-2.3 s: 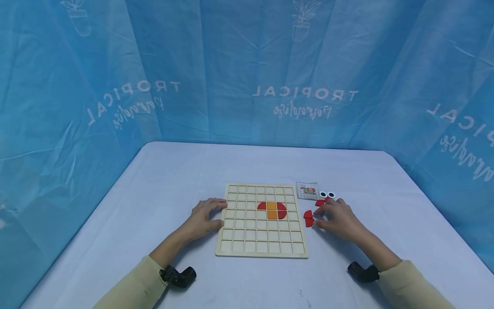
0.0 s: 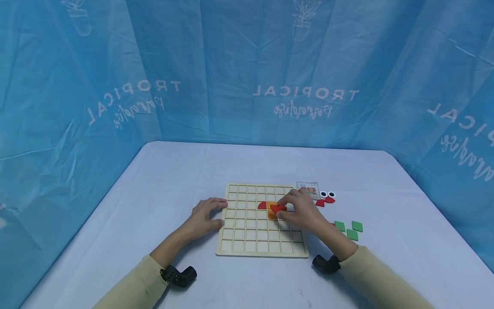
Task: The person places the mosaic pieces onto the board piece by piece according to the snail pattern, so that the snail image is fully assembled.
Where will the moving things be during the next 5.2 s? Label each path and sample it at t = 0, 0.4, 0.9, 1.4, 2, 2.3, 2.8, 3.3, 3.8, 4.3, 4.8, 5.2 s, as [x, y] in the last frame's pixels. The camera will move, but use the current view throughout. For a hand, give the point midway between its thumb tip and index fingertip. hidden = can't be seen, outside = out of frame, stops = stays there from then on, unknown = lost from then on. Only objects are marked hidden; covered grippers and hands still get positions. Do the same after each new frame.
red quarter-circle tile: [278, 209] [264, 211] stops
green square tile: [357, 226] [357, 226] [357, 226] [357, 226] [358, 226] [358, 226] [358, 226] [357, 225] [334, 217] [287, 219] [274, 222] [272, 223]
right hand: [271, 210] [259, 213] [258, 214] [262, 210] [311, 211] [336, 218] [352, 226] [350, 226] [328, 218] [281, 220] [268, 222] [267, 223]

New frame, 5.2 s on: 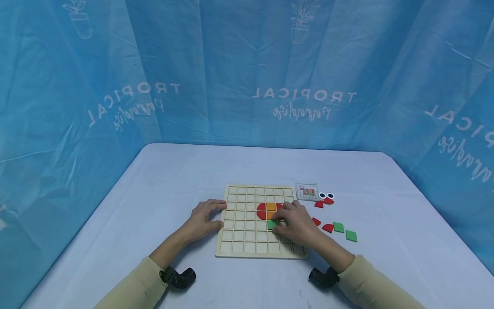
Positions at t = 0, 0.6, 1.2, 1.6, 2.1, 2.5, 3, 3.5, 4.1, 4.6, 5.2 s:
red quarter-circle tile: [328, 228] [328, 228] [328, 228] [328, 228] [324, 224] [320, 220] [292, 219] [283, 224] stops
right hand: [266, 225] [279, 219] [321, 223] [322, 227] [315, 225] [311, 221] [283, 220] [274, 223] [281, 221] [322, 223] [333, 228]

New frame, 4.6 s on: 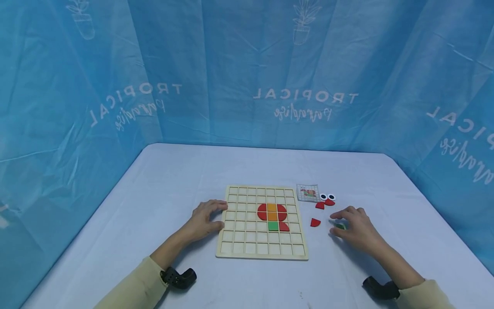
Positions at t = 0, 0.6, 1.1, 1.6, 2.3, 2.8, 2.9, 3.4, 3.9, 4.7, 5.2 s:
green square tile: [340, 227] [339, 228] [335, 225] [292, 219] [264, 223] stops
right hand: [323, 224] [334, 229] [330, 226] [288, 220] [259, 224] [258, 226] [258, 226] [278, 216] [314, 208] [315, 211] [313, 213]

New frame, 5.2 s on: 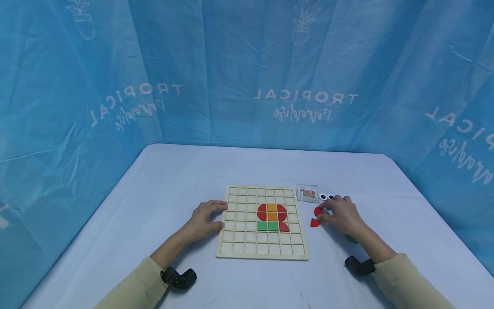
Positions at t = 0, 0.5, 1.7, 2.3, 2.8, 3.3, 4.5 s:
red quarter-circle tile: [318, 211] [315, 211] [256, 224] [252, 225] stops
right hand: [313, 213] [312, 213] [254, 224] [248, 226] [270, 218] [325, 226] [338, 233]

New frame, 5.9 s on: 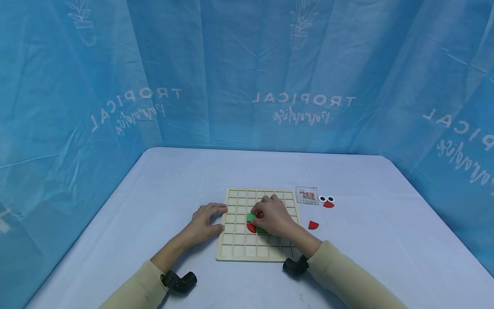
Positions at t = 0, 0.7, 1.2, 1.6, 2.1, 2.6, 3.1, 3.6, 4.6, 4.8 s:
red quarter-circle tile: [313, 225] [313, 225] [312, 225] [312, 225] [309, 223] [306, 221] [296, 213] [260, 206] [251, 208] [251, 209]
right hand: [246, 217] [250, 216] [292, 220] [310, 230] [307, 226] [299, 222] [288, 214] [252, 207] [244, 208] [244, 209]

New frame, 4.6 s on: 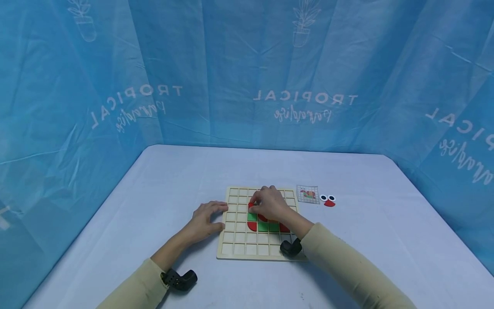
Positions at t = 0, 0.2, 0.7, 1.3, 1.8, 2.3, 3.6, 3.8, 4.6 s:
red quarter-circle tile: [330, 203] [330, 203] [330, 203] [329, 204] [331, 212] [333, 213] [313, 215] [312, 215] [252, 201]
right hand: [244, 207] [244, 207] [272, 198] [320, 205] [324, 215] [333, 218] [309, 215] [309, 215] [250, 202]

